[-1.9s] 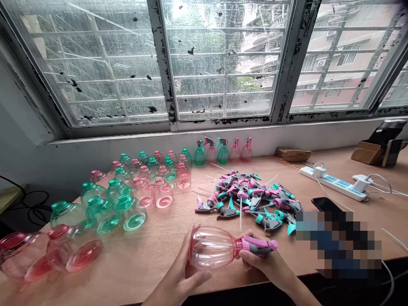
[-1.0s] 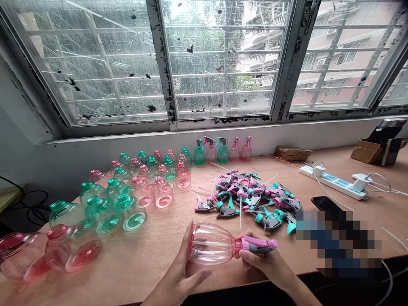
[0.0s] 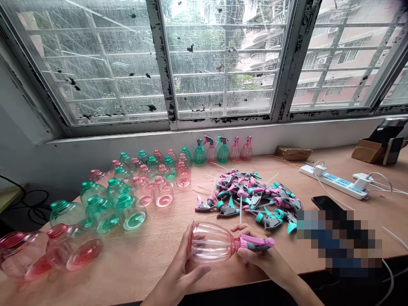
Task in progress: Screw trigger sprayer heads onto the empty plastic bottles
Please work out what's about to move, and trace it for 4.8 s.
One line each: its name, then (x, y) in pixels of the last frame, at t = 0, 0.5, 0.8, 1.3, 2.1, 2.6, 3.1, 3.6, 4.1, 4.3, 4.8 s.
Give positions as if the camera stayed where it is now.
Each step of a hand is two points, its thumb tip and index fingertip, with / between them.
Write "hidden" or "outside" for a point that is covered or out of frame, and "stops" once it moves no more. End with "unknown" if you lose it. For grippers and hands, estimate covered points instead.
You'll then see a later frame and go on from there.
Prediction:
left hand: (206, 264)/(195, 223) (204, 263)/(192, 224) (206, 264)/(191, 221) (205, 263)/(195, 224) (205, 264)/(195, 226) (208, 271)/(192, 224) (208, 271)/(196, 224) (207, 273)/(196, 226) (207, 275)/(198, 227) (205, 269)/(192, 224) (207, 273)/(195, 225)
right hand: (238, 249)/(243, 256) (238, 250)/(237, 247) (237, 249)/(238, 247) (236, 252)/(238, 249) (239, 248)/(240, 250) (241, 246)/(245, 257) (243, 244)/(243, 254) (243, 244)/(247, 262) stops

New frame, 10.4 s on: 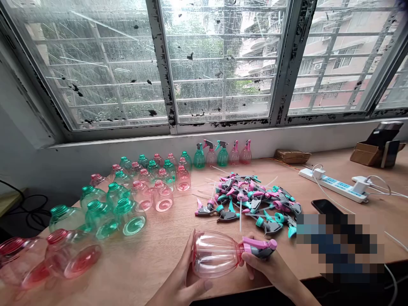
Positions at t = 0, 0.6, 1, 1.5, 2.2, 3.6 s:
right hand: (242, 253)/(250, 272) (242, 252)/(247, 268) (242, 253)/(250, 272) (241, 253)/(251, 274) (242, 254)/(250, 274) (243, 255)/(243, 264)

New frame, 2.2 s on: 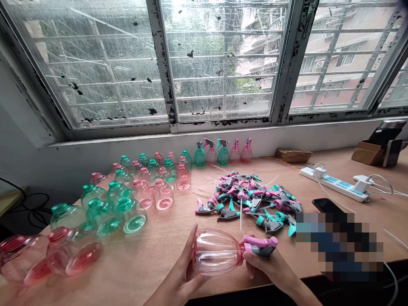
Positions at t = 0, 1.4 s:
left hand: (206, 275)/(194, 228) (206, 280)/(202, 232)
right hand: (242, 253)/(250, 272) (243, 253)/(243, 262)

